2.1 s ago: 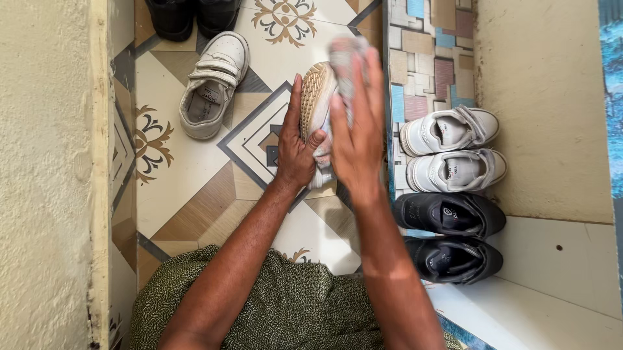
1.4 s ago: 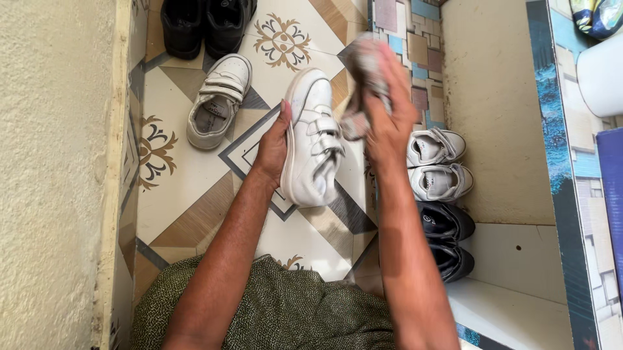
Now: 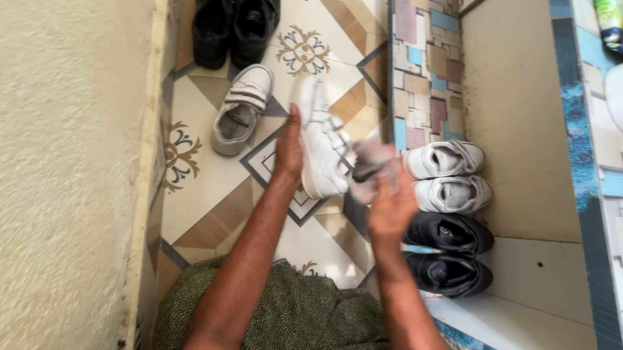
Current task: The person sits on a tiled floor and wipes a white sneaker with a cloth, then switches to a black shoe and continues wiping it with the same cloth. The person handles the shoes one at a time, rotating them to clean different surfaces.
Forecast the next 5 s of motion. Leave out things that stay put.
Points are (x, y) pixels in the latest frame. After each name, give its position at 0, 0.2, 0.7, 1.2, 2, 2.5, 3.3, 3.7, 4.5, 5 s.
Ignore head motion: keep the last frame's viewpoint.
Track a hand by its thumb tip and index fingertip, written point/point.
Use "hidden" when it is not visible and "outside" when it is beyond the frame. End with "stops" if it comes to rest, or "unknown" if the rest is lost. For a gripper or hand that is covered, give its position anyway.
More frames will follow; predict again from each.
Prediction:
white velcro sneaker: (319, 138) (341, 155) (313, 155) (300, 131) (273, 179) (291, 164) (303, 182) (288, 168) (264, 146) (240, 142)
grey and pink cloth: (372, 167) (387, 99) (329, 105) (342, 99) (303, 147) (321, 132) (348, 142) (321, 159) (303, 183) (292, 197)
left hand: (291, 109)/(310, 113) (316, 118)/(349, 129) (289, 116)/(321, 115) (295, 88)/(320, 97) (246, 145)/(277, 144) (259, 149)/(293, 144) (295, 169)/(301, 149) (278, 160)/(277, 140) (249, 140)/(241, 122) (229, 135)/(213, 127)
right hand: (383, 168)/(392, 149) (396, 97)/(398, 75) (340, 120)/(335, 107) (347, 98)/(338, 78) (305, 164)/(295, 153) (324, 149)/(314, 136) (351, 141)/(343, 127) (318, 165)/(322, 146) (268, 218)/(280, 163) (290, 179)/(294, 177)

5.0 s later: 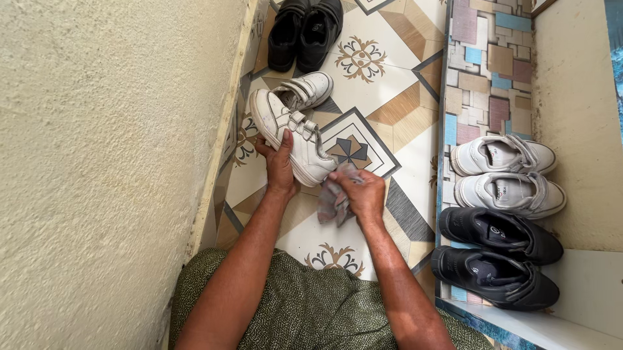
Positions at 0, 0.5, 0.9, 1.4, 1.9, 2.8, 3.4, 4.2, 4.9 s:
white velcro sneaker: (292, 138) (358, 184) (322, 146) (358, 187) (357, 165) (341, 152) (393, 136) (393, 136) (384, 134)
white velcro sneaker: (304, 92) (304, 92) (304, 92) (304, 92) (304, 92) (304, 92) (310, 95) (352, 144) (366, 154)
grey and pink cloth: (337, 194) (343, 136) (323, 165) (371, 143) (362, 150) (354, 187) (390, 161) (366, 155) (406, 140)
left hand: (284, 134)/(272, 131) (332, 156)/(332, 134) (289, 136)/(304, 127) (331, 158)/(354, 171) (309, 146)/(336, 151) (330, 153)/(309, 134) (298, 119)/(278, 107) (299, 161)/(305, 127) (343, 179)/(350, 148)
right hand: (335, 177)/(340, 176) (344, 162)/(342, 134) (323, 204)/(313, 194) (376, 149)/(377, 130) (361, 167)/(350, 154) (354, 177)/(352, 158) (397, 157)/(400, 148) (358, 162)/(354, 142) (396, 153)/(394, 137)

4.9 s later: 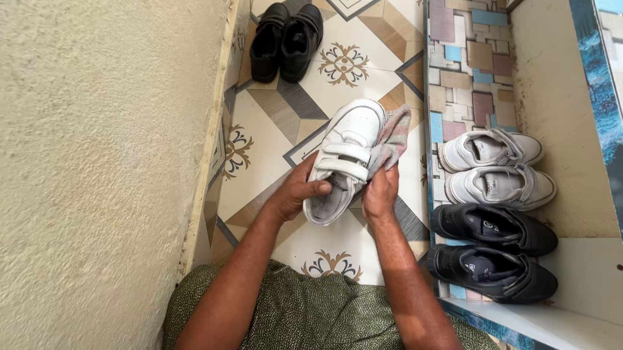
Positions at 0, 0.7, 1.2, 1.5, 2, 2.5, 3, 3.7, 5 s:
white velcro sneaker: (358, 139) (353, 137) (373, 133) stops
white velcro sneaker: (344, 160) (262, 118) (333, 154) (327, 150) (355, 162) (345, 169) (323, 129) (322, 131) (285, 130)
grey and pink cloth: (391, 141) (347, 171) (392, 138) (357, 139) (392, 140) (363, 131) (328, 153) (333, 150) (325, 194)
left hand: (328, 185)/(335, 153) (265, 127)/(273, 119) (305, 145)/(342, 157) (301, 141)/(331, 143) (347, 162)/(341, 143) (346, 172)/(337, 140) (309, 146)/(314, 128) (300, 139)/(306, 125) (260, 130)/(278, 130)
right hand: (382, 154)/(379, 139) (340, 183)/(355, 174) (397, 143)/(404, 125) (352, 158)/(346, 147) (395, 143)/(389, 126) (348, 149)/(374, 119) (317, 171)/(320, 145) (327, 171)/(309, 146) (334, 171)/(325, 170)

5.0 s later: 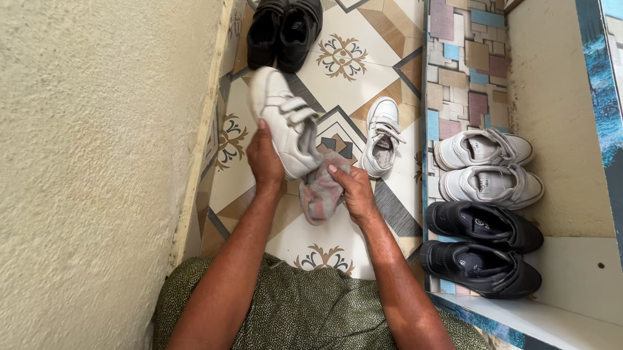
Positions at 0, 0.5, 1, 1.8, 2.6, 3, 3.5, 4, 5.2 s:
white velcro sneaker: (285, 122) (349, 144) (299, 129) (306, 134) (341, 149) (327, 144) (339, 143) (268, 117) (342, 147)
grey and pink cloth: (323, 190) (377, 132) (329, 167) (338, 159) (376, 133) (346, 144) (361, 130) (328, 167) (354, 133)
left hand: (259, 122)/(276, 123) (337, 158)/(335, 131) (275, 127)/(297, 124) (279, 131)/(294, 129) (320, 146)/(333, 138) (316, 145)/(309, 129) (328, 148)/(323, 127) (242, 121)/(264, 113) (335, 155)/(326, 136)
right hand: (334, 167)/(324, 165) (363, 141)/(366, 123) (341, 178)/(338, 163) (335, 164)/(325, 158) (370, 141)/(378, 126) (341, 156)/(346, 139) (342, 149)/(352, 120) (330, 170)/(324, 159) (338, 153)/(357, 127)

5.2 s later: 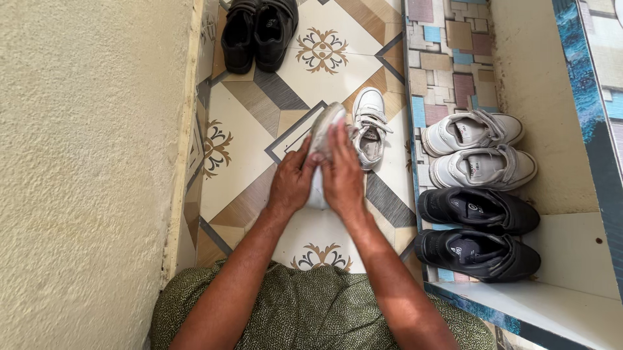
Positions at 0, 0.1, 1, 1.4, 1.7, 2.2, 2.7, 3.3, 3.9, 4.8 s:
white velcro sneaker: (323, 146) (312, 141) (322, 164) (267, 138) (269, 129) (301, 128) (230, 122) (313, 156) (334, 164) (334, 169)
grey and pink cloth: (333, 131) (331, 146) (365, 150) (302, 154) (309, 177) (321, 135) (307, 168) (357, 130) (370, 123) (383, 135)
left hand: (315, 155)/(307, 136) (303, 150)/(298, 130) (297, 155)/(322, 154) (243, 140)/(273, 127) (248, 139)/(253, 123) (299, 154)/(281, 125) (200, 133)/(224, 113) (286, 141)/(315, 143) (312, 156)/(317, 140) (303, 154)/(327, 166)
right hand: (319, 152)/(336, 124) (305, 164)/(320, 134) (365, 141)/(364, 127) (304, 169)/(306, 147) (314, 162)/(306, 157) (308, 156)/(322, 126) (305, 184)/(295, 176) (349, 139)/(352, 124) (362, 128)/(366, 112) (381, 128)/(394, 109)

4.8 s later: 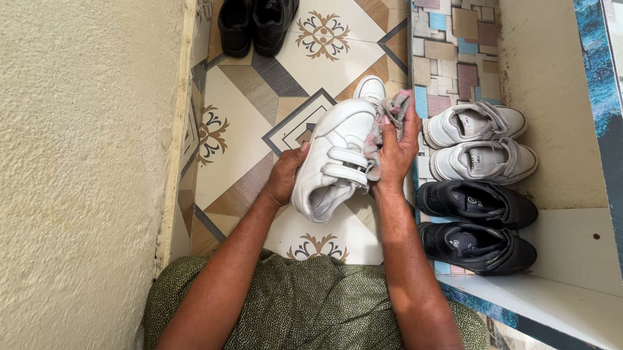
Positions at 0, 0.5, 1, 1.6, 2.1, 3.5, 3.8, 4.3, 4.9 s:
white velcro sneaker: (336, 159) (301, 127) (315, 130) (280, 116) (326, 173) (338, 167) (328, 167) (338, 155) (303, 130)
grey and pink cloth: (387, 124) (375, 124) (360, 124) (297, 154) (381, 121) (363, 121) (349, 120) (338, 125) (323, 131)
left hand: (305, 143)/(329, 155) (273, 125)/(289, 133) (300, 138)/(289, 115) (253, 121)/(275, 115) (304, 147)/(329, 158) (321, 156)/(321, 145) (316, 153)/(325, 146) (309, 145)/(327, 143) (283, 129)/(297, 125)
right hand: (385, 116)/(399, 97) (329, 152)/(312, 151) (364, 130)/(393, 94) (295, 183)/(275, 162) (379, 128)/(386, 101) (362, 127)/(366, 105) (348, 135)/(339, 116) (361, 143)/(349, 134) (315, 143)/(310, 125)

